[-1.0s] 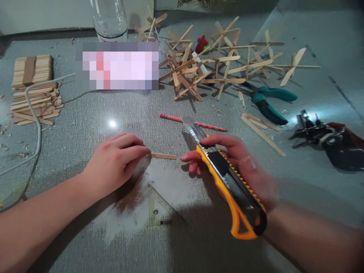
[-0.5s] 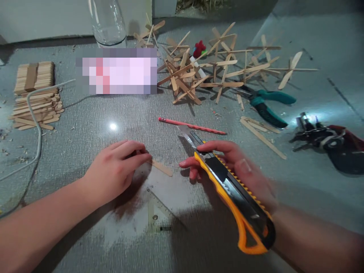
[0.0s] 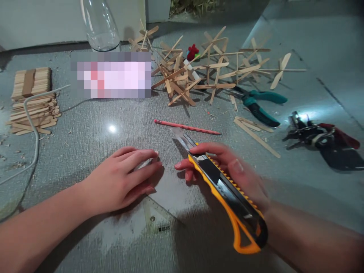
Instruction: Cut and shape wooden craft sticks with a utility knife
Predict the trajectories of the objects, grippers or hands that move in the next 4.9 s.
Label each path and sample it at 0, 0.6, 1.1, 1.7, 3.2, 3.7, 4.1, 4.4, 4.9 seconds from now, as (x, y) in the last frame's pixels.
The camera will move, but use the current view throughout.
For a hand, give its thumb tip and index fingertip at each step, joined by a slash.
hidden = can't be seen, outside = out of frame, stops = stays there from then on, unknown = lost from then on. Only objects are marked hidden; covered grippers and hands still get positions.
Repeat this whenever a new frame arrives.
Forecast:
yellow and black utility knife: (226, 193) (232, 180) (241, 186) (254, 195) (226, 211) (225, 213) (219, 219) (221, 220) (219, 218)
wooden craft stick: (149, 163) (157, 164) (156, 169) hidden (156, 188) stops
left hand: (153, 184)/(160, 168) (150, 183)/(157, 181) (147, 183)/(155, 185) (146, 181)/(163, 166) (157, 205)/(169, 168) unknown
right hand: (227, 160)/(194, 154) (200, 158)/(201, 140) unknown

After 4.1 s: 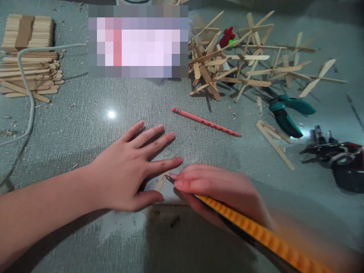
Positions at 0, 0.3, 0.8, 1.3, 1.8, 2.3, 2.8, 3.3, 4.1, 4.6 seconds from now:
yellow and black utility knife: (249, 227) (252, 230) (248, 227) (236, 234) (234, 232) (243, 225) (235, 232) (240, 231) (221, 238) (224, 235)
left hand: (160, 196)/(181, 162) (161, 196)/(180, 161) (162, 196)/(181, 162) (167, 192)/(181, 162) stops
right hand: (182, 194)/(178, 200) (185, 192)/(180, 200) (182, 194)/(177, 199) (181, 198)/(175, 205) (182, 198)/(173, 204) (181, 193)/(178, 199) (181, 198)/(175, 204) (184, 194)/(177, 204) (176, 205)/(170, 212) (178, 205)/(173, 211)

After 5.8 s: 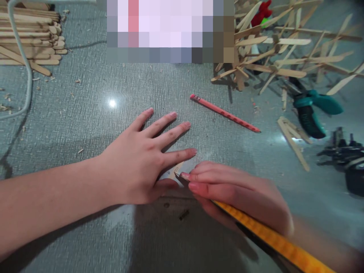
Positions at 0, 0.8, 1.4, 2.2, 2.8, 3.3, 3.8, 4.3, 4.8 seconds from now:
yellow and black utility knife: (258, 229) (270, 225) (256, 237) (261, 233) (285, 221) (329, 224) (307, 219) (292, 219) (267, 228)
wooden craft stick: (176, 171) (176, 171) (176, 170) (176, 170) (179, 168) (183, 171) stops
left hand: (178, 182)/(194, 153) (176, 183)/(193, 155) (174, 182)/(192, 155) (176, 181)/(192, 155) (178, 185)/(181, 159) (171, 160)/(175, 165) (173, 155)/(175, 163) (174, 164)/(173, 167) (174, 167)/(165, 172)
right hand: (196, 192)/(186, 199) (199, 190)/(195, 199) (193, 196)/(186, 202) (196, 193)/(189, 203) (212, 187)/(208, 193) (220, 182)/(216, 181) (211, 181)/(207, 182) (205, 183)/(201, 183) (199, 186)/(196, 192)

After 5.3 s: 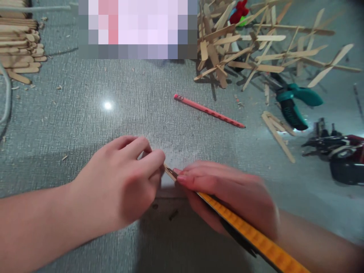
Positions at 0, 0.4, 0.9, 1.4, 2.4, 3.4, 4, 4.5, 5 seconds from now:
yellow and black utility knife: (242, 227) (253, 222) (245, 217) (229, 227) (243, 217) (251, 232) (268, 232) (262, 229) (245, 229)
left hand: (156, 172)/(150, 176) (154, 168)/(150, 175) (151, 165)/(151, 176) (153, 170)/(151, 175) (155, 167)/(150, 179) (156, 177)/(150, 180) (157, 161)/(160, 168) (157, 168)/(155, 171) (157, 173)/(155, 172)
right hand: (186, 187)/(182, 196) (192, 183)/(187, 192) (187, 183)/(178, 189) (185, 191)/(180, 200) (186, 184)/(179, 188) (190, 191)/(185, 199) (190, 188)/(184, 190) (185, 188)/(177, 188) (179, 192)/(181, 204)

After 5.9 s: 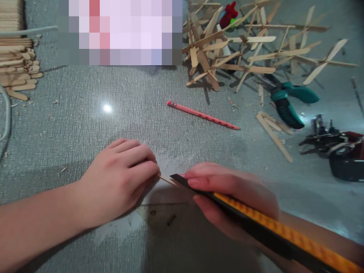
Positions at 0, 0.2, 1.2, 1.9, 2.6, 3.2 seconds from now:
yellow and black utility knife: (260, 221) (260, 220) (261, 214) (248, 215) (243, 222) (230, 231)
right hand: (193, 192)/(187, 192) (194, 191)/(186, 191) (193, 185)/(187, 184) (183, 189)/(180, 187) (179, 188)/(175, 198) (184, 191)/(171, 195)

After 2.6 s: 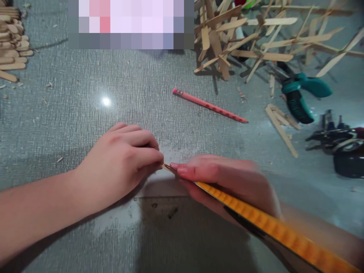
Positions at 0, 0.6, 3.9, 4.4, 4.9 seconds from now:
yellow and black utility knife: (255, 217) (238, 225) hidden hidden outside
wooden craft stick: (167, 168) (168, 170) hidden (169, 184) (171, 163)

